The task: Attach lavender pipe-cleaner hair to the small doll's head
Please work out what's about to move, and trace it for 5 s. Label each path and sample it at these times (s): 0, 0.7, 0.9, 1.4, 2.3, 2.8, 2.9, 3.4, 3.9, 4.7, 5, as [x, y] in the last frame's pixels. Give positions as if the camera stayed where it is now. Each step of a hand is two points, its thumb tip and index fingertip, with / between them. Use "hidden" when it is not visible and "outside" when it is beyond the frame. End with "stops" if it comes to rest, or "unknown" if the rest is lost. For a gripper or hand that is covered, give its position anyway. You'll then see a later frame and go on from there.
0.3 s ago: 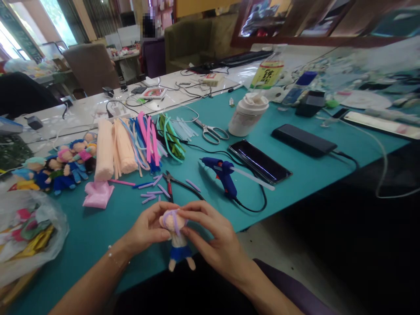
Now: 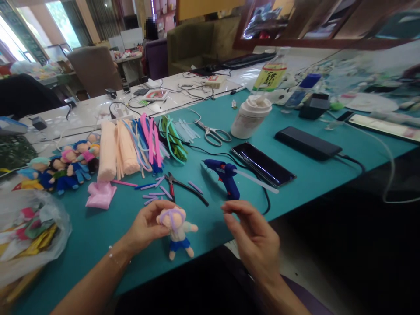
small pipe-cleaner doll with blue skirt: [177, 230] [140, 197] [150, 202] [159, 212] [160, 213] [160, 213] [160, 213] [158, 212] [158, 213] [160, 216] [160, 217]
blue hot glue gun: [224, 172] [223, 172] [230, 176] [218, 251] [214, 249] [215, 249] [215, 250] [215, 251] [215, 252] [213, 250] [212, 249]
left hand: [169, 229]/[171, 207] [128, 184]/[128, 178] [140, 192]/[138, 183] [158, 218]/[157, 204] [160, 223]/[160, 205] [160, 221]/[160, 205] [160, 221]/[160, 205] [158, 220]/[158, 203] [156, 219]/[155, 201] [155, 215]/[153, 199] [155, 211]/[152, 197]
right hand: [225, 213]/[222, 206] [215, 178]/[222, 183] [218, 183]/[223, 185] [200, 244]/[201, 253] [198, 240]/[210, 259] [198, 239]/[210, 258] [198, 240]/[210, 258] [199, 242]/[213, 263] [200, 241]/[213, 262] [198, 240]/[212, 262] [196, 240]/[212, 262]

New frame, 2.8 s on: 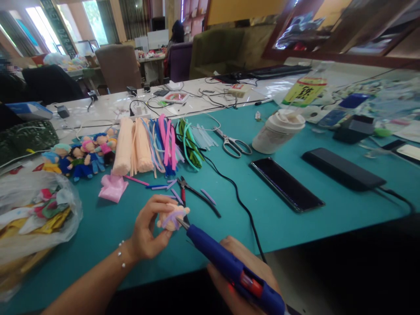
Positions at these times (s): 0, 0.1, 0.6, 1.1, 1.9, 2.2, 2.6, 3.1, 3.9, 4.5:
blue hot glue gun: [233, 269] [233, 269] [233, 271] [232, 271] [230, 269] [230, 268] [226, 266] [224, 264] [220, 262] [220, 264]
left hand: [172, 226]/[175, 210] [172, 226]/[175, 210] [171, 224]/[173, 207] [169, 223]/[170, 205] [167, 218]/[166, 201] [167, 215]/[165, 200] [167, 213]/[165, 199] [166, 212]/[165, 199] stops
right hand: [211, 253]/[223, 275] [211, 253]/[223, 276] [212, 256]/[225, 282] [212, 255]/[225, 280] [210, 254]/[224, 280] [209, 253]/[224, 280] [209, 253]/[221, 277] [209, 253]/[219, 276] [205, 250]/[217, 274] [204, 253]/[214, 271]

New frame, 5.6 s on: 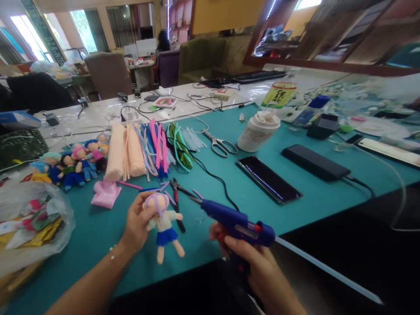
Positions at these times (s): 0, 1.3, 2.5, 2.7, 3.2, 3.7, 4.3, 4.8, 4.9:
small pipe-cleaner doll with blue skirt: [163, 220] [137, 198] [159, 207] [167, 214] [167, 222] [166, 224] [167, 225] stops
blue hot glue gun: [240, 229] [223, 183] stops
short lavender pipe-cleaner piece: [171, 198] [171, 198] [185, 190] [190, 202] [185, 220] [183, 222] [183, 223] [181, 225] [181, 226]
left hand: [157, 203]/[154, 195] [127, 185]/[128, 186] [152, 197]/[148, 188] [164, 209]/[158, 195] [170, 230]/[165, 212] [171, 233]/[167, 217] [171, 235]/[168, 217] [173, 236]/[170, 219] [173, 237]/[170, 220]
right hand: [224, 228]/[213, 230] [240, 218]/[241, 222] [193, 195]/[188, 194] [203, 205]/[196, 205] [202, 221]/[193, 224] [203, 225]/[192, 226] [204, 226]/[190, 225] [201, 227]/[188, 227] [198, 227]/[187, 227]

